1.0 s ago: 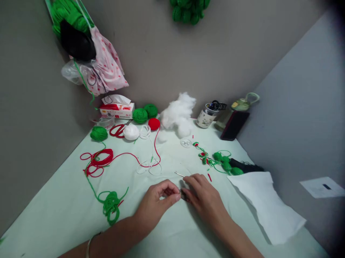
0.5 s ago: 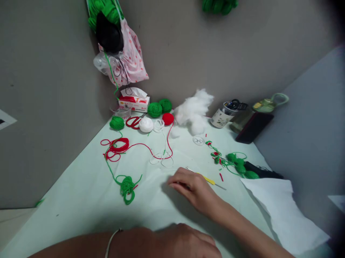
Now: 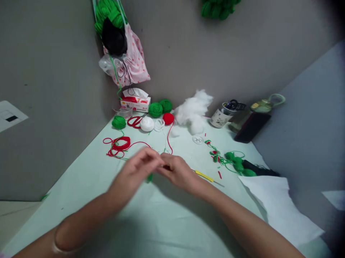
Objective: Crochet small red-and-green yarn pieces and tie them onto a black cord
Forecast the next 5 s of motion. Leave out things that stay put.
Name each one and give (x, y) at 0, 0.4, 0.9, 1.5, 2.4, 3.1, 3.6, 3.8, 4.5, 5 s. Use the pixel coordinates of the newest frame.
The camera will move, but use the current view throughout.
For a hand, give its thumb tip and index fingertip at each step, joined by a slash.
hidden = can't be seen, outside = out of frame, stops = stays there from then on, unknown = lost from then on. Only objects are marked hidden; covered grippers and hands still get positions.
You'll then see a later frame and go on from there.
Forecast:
tangled bundle of green yarn: (150, 174) (166, 174) (175, 184) (171, 189) (167, 172) (147, 155) (132, 142) stops
metal yarn needle: hidden hidden hidden hidden (194, 165) (197, 169) (195, 175) (196, 172) (197, 162) (197, 161)
short red yarn scrap: (153, 180) (169, 177) (178, 187) (177, 192) (173, 193) (173, 193) (173, 193) (173, 193) (173, 193) hidden
left hand: (161, 164)/(162, 168) (167, 154)/(165, 159) (181, 161)/(178, 166) (176, 161)/(173, 165) (167, 151)/(163, 155) (156, 141)/(156, 143) (187, 170)/(186, 174) (187, 171)/(187, 173) (183, 168)/(185, 168) (194, 186)/(197, 191)

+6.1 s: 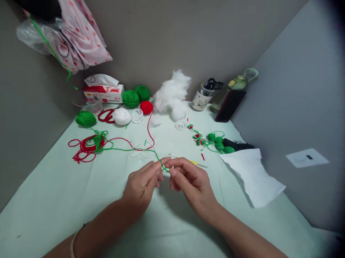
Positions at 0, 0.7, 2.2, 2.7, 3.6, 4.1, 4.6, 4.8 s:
metal yarn needle: (168, 169) (165, 170) hidden (171, 158) (163, 163) (164, 166) (165, 168) (164, 170)
left hand: (163, 172)/(170, 162) (161, 174)/(170, 157) (159, 172)/(170, 158) (160, 171)/(169, 168) (157, 161)/(164, 163) (160, 173)/(171, 160) stops
right hand: (172, 171)/(164, 170) (168, 173)/(165, 179) (169, 173)/(167, 179) (172, 163)/(170, 165) (169, 170)/(160, 166) (167, 170)/(160, 174) (168, 173)/(163, 176) (169, 173)/(164, 174)

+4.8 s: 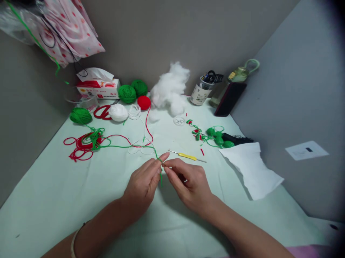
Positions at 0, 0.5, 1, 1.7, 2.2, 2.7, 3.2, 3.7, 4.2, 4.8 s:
metal yarn needle: (163, 166) (166, 166) (168, 167) hidden hidden (170, 162) (169, 159) (169, 156) (167, 166) (170, 154)
left hand: (159, 170)/(171, 154) (159, 170)/(170, 154) (159, 170)/(171, 155) (160, 171)/(170, 156) (158, 168)/(166, 157) (156, 167)/(167, 157) (155, 166)/(167, 155) (156, 165)/(165, 156) (160, 160)/(157, 162) (151, 158)/(147, 161)
right hand: (168, 169)/(163, 171) (169, 169)/(165, 171) (169, 169)/(165, 172) (168, 169)/(164, 172) (167, 167)/(164, 172) (168, 166)/(165, 171) (167, 165)/(166, 171) (171, 159)/(168, 164) (167, 167)/(164, 169) (172, 159)/(170, 162)

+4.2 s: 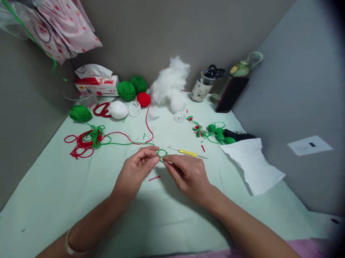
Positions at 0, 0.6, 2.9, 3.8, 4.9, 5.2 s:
orange thread snips: (174, 166) (174, 166) (121, 172) hidden (153, 183) (153, 183)
small green-and-red crocheted piece: (197, 128) (197, 128) (197, 128) (197, 128) (180, 138) (157, 156)
metal yarn needle: (167, 162) (170, 151) (77, 132) (226, 128) hidden hidden
length of green yarn: hidden hidden (78, 136) (199, 158) (170, 151) (162, 180)
left hand: (160, 156)/(157, 159) (151, 155)/(147, 158) (79, 105)/(87, 113) (177, 178)/(181, 185) (169, 166)/(161, 154) (161, 160)/(156, 157)
right hand: (167, 163)/(164, 165) (172, 155)/(170, 158) (122, 178)/(125, 164) (238, 121)/(230, 124) (184, 140)/(185, 144) (163, 158)/(161, 162)

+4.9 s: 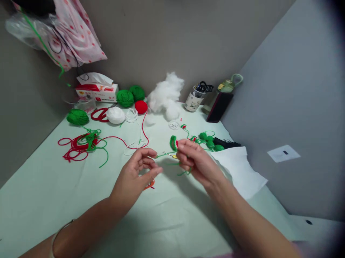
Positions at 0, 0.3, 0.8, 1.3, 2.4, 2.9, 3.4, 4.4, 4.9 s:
small green-and-red crocheted piece: (174, 143) (151, 159) (154, 167) (153, 169) (156, 173) (160, 180) (156, 171) (139, 160) (139, 159)
metal yarn needle: hidden hidden hidden hidden (166, 172) (165, 179) (161, 166) (210, 139) (234, 126)
length of green yarn: (164, 154) (156, 182) (164, 180) (162, 174) (146, 189) (145, 195) (149, 190) (176, 156) (182, 151)
left hand: (163, 168)/(156, 158) (156, 163)/(151, 160) (157, 171)/(155, 169) (159, 171)/(156, 167) (161, 174)/(159, 176) (162, 178)/(162, 183) (160, 172)/(159, 171) (143, 162)/(140, 160) (144, 161)/(139, 159)
right hand: (178, 144)/(178, 149) (157, 160)/(155, 165) (156, 170)/(158, 166) (167, 158)/(162, 157) (172, 167)/(167, 173) (167, 177)/(165, 179) (166, 169)/(159, 166) (215, 137)/(213, 140) (232, 130)/(231, 133)

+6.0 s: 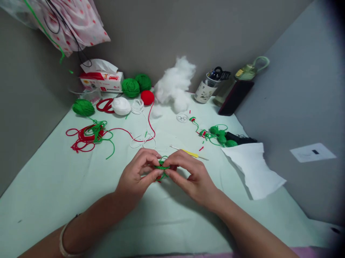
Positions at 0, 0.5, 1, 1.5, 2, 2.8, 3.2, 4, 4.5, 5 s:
length of green yarn: (164, 158) (164, 158) (164, 158) (164, 160) (169, 159) (169, 157) (169, 158) (165, 178) (155, 186) (152, 184)
left hand: (162, 169)/(159, 167) (163, 168)/(157, 167) (166, 167)/(158, 159) (165, 165)/(163, 167) (165, 165)/(162, 164) (166, 169)/(166, 166) (167, 169)/(166, 168) (166, 166)/(163, 166) (165, 165)/(160, 165) (164, 164)/(158, 165)
right hand: (168, 171)/(163, 169) (166, 170)/(167, 164) (168, 167)/(167, 166) (168, 168)/(168, 169) (178, 157)/(172, 148) (178, 159)/(173, 164) (176, 161)/(172, 167) (172, 164)/(165, 166) (168, 166)/(163, 167) (167, 171)/(167, 174)

